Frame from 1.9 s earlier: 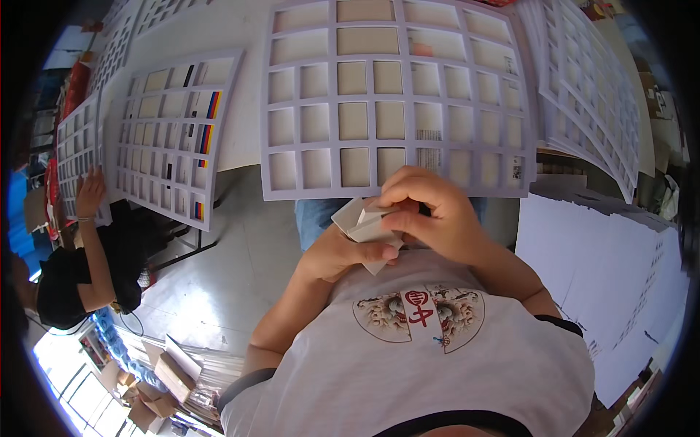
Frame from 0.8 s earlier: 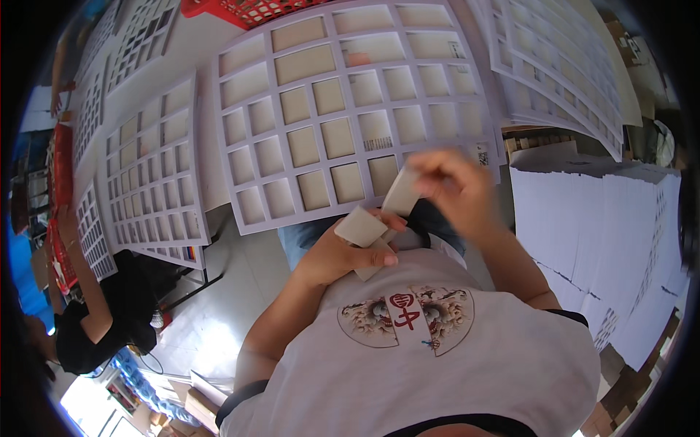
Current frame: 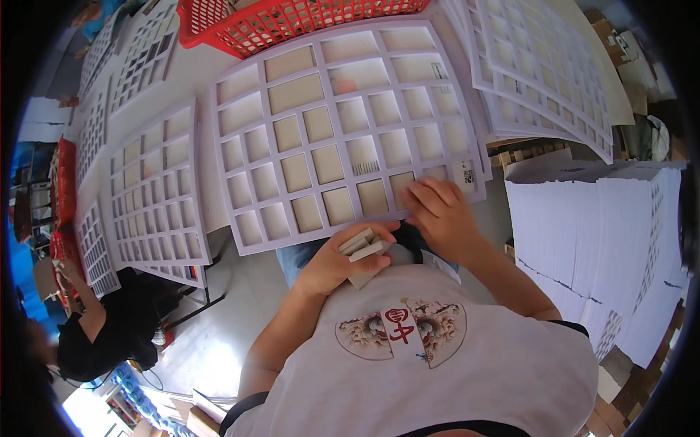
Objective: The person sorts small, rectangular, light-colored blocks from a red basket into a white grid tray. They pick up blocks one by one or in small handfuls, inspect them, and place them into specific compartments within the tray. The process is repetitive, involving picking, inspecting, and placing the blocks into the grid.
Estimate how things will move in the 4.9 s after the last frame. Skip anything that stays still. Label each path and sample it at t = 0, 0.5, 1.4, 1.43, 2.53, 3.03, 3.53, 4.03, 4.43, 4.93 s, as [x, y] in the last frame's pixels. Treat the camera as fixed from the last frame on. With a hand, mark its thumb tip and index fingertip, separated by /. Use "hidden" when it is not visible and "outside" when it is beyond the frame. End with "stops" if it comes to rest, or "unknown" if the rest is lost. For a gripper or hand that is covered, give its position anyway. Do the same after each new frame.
white grid tray with QR codes: [153, 194] [153, 194] [153, 194] [153, 194] [153, 194] [153, 194] [153, 194] [145, 203] [268, 181] [351, 128]
small stack of beige blocks: [363, 253] [369, 255] [377, 223] [375, 220] [407, 223] [412, 219] [179, 297] [182, 321] [162, 319] [234, 233]
beige block: [402, 190] [427, 166] [427, 166] [427, 166] [427, 166] [427, 166] [427, 166] [427, 166] hidden hidden
beige block: hidden hidden hidden hidden [479, 160] [472, 162] [464, 165] [464, 165] [464, 165] hidden
left hand: [388, 264]/[391, 240] [393, 267]/[398, 245] [391, 232]/[392, 204] [391, 228]/[391, 198] [422, 232]/[430, 205] [424, 228]/[434, 200] [185, 286]/[171, 272] [171, 320]/[161, 306] [152, 321]/[139, 306] [225, 248]/[211, 200]
right hand: [412, 217]/[409, 203] [445, 163]/[447, 147] [427, 217]/[430, 192] [422, 216]/[426, 193] [469, 174]/[465, 158] [460, 202]/[453, 164] [292, 209]/[284, 198] [186, 248]/[194, 247] [417, 226]/[399, 204] [501, 160]/[479, 144]

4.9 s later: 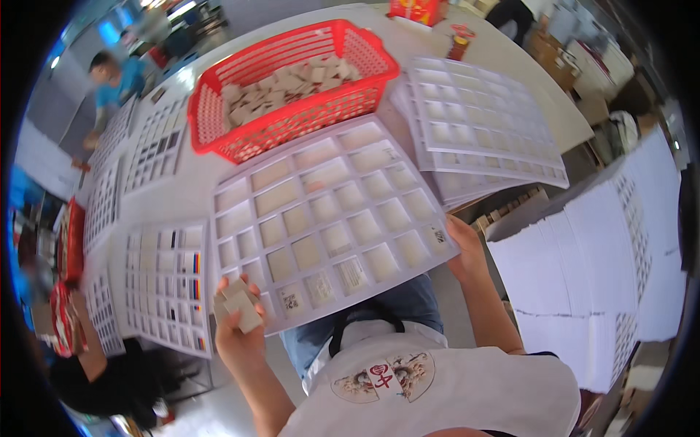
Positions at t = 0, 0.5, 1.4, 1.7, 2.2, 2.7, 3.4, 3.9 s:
white grid tray with QR codes: [326, 224] [321, 215] [312, 220] stops
small stack of beige blocks: [238, 306] [278, 296] [290, 330] [294, 331] [293, 325] [296, 318] [328, 312] [342, 312]
beige block: hidden hidden [290, 253] [286, 278] [288, 288] stops
beige block: hidden hidden hidden hidden hidden hidden [335, 291] [343, 270]
left hand: [232, 315]/[220, 281] [279, 304]/[266, 269] [297, 324]/[298, 311] [306, 333]/[302, 314] [306, 329]/[303, 306] [313, 315]/[311, 302] [322, 300]/[344, 304] [332, 304]/[344, 307]
right hand: [447, 223]/[429, 216] [428, 227]/[422, 219] [301, 252]/[296, 244] [292, 269]/[286, 262] [312, 307]/[298, 296] [324, 273]/[314, 264] [341, 276]/[339, 271] [352, 265]/[341, 259]

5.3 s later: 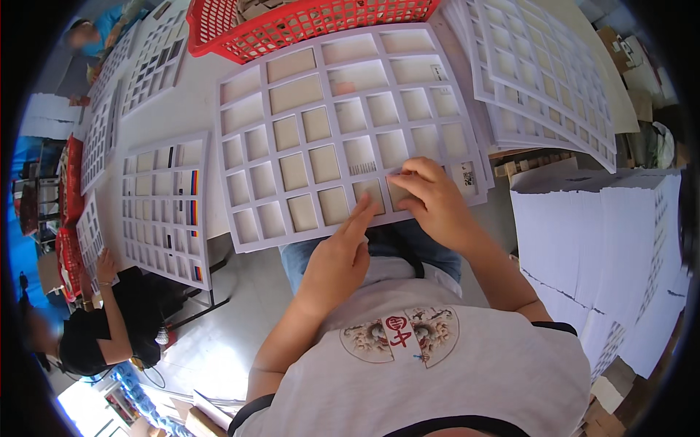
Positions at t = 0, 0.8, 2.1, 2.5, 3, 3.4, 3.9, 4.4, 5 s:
handful of beige blocks: hidden hidden hidden hidden hidden [308, 28] outside [350, 166] [362, 168]
left hand: [358, 249]/[374, 206] [386, 223]/[404, 198] [276, 213]/[265, 181] [275, 208]/[264, 175] [272, 204]/[264, 175] [276, 204]/[264, 174] [274, 156]/[261, 116] [352, 155]/[345, 142] [349, 144]/[354, 137]
right hand: [402, 205]/[395, 184] [447, 173]/[438, 160] [325, 26]/[333, 15] [300, 45]/[318, 19] [308, 43]/[309, 22] [316, 41]/[303, 29] [271, 12]/outside [354, 190]/[359, 123] [441, 162]/[442, 137]

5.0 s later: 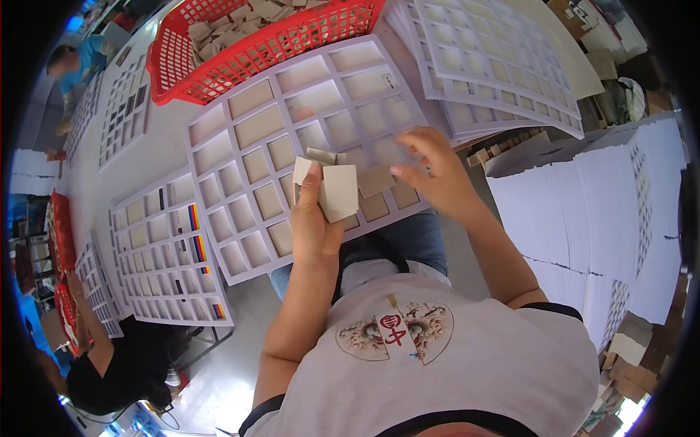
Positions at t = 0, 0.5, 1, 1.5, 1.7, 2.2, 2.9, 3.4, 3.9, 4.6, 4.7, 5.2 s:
white grid tray with colour stripes: [164, 251] [164, 251] [164, 251] [164, 251] [164, 251] [164, 251] [211, 201] [320, 145] [303, 159] stops
handful of beige blocks: [328, 186] [350, 262] [356, 262] [294, 293] [233, 322] [202, 366] [193, 364] [233, 288] [249, 253] [294, 302] [295, 292] [299, 287]
beige block: [375, 180] [437, 155] [428, 179] [422, 182] [422, 182] [422, 182] [422, 182] hidden hidden hidden hidden hidden
left hand: [312, 166]/[316, 158] [339, 244]/[347, 223] [350, 247]/[358, 229] [275, 286]/[284, 257] [212, 327]/[213, 299] [190, 375]/[180, 356] [180, 372]/[169, 352] [213, 286]/[211, 260] [236, 245]/[227, 236] [303, 300]/[288, 275] [303, 289]/[292, 268] [307, 284]/[297, 260]
right hand: [402, 166]/[399, 142] [436, 166]/[433, 144] [439, 186]/[427, 170] [301, 377]/[267, 380] [273, 416]/[246, 410] [241, 340]/[247, 318] [309, 266]/[294, 235] [454, 165]/[451, 159] [303, 236]/[300, 214] [297, 232]/[289, 222] [302, 236]/[290, 228] [311, 261]/[306, 249]

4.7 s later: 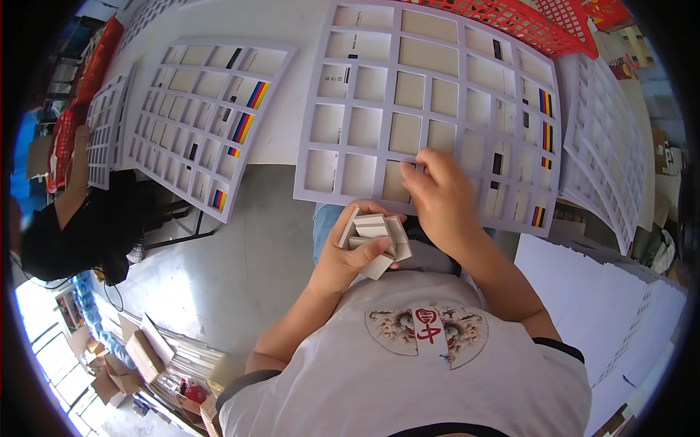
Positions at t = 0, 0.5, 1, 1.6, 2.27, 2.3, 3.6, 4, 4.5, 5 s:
handful of beige blocks: [374, 240] [394, 240] [400, 239] [360, 236] [408, 236] [409, 234] [444, 250] [445, 253] [430, 249] [456, 261]
beige block: hidden [424, 223] [430, 184] stops
beige block: hidden hidden hidden hidden [466, 223] [475, 207] [468, 190] stops
beige block: hidden hidden hidden hidden hidden hidden [496, 224] [499, 193] stops
left hand: [390, 244]/[382, 213] [412, 243]/[403, 210] [420, 239]/[416, 216] [366, 226]/[368, 199] [430, 232]/[426, 203] [431, 234]/[427, 204] [463, 254]/[463, 232] [464, 258]/[464, 240] [450, 251]/[450, 228] [479, 267]/[485, 242]
right hand: [410, 187]/[408, 173] [429, 221]/[433, 207] [437, 182]/[438, 171] [437, 238]/[429, 225] [478, 231]/[478, 224] [482, 220]/[483, 213] [501, 221]/[500, 201] [507, 194]/[503, 176] [472, 226]/[470, 200] [526, 211]/[530, 200]

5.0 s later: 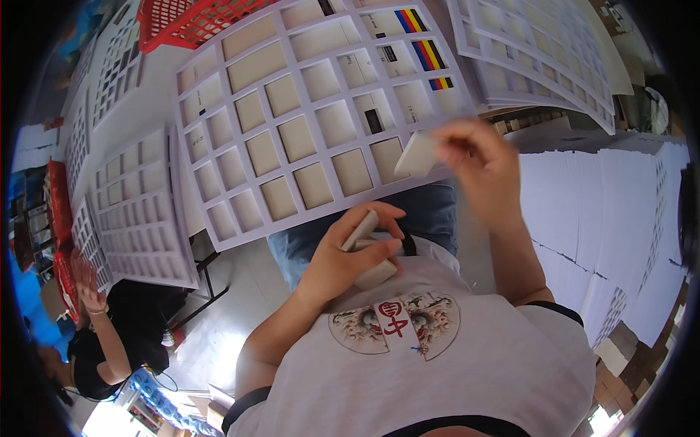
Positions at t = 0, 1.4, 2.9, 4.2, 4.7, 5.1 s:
white grid tray with QR codes: [137, 213] [137, 213] [137, 213] [324, 108] [313, 103] [313, 103]
handful of beige blocks: [369, 249] [363, 204] [181, 308] [225, 278] [223, 278] [195, 273]
beige block: hidden [479, 132] [404, 189] hidden hidden hidden
left hand: [398, 245]/[400, 213] [393, 203]/[395, 189] [178, 288]/[177, 282] [232, 264]/[245, 262] [230, 273]/[243, 267] [187, 268]/[206, 263]
right hand: [433, 155]/[430, 142] [480, 142]/[482, 116] [253, 291]/[246, 263] [485, 157]/[493, 160] outside [213, 31]/outside

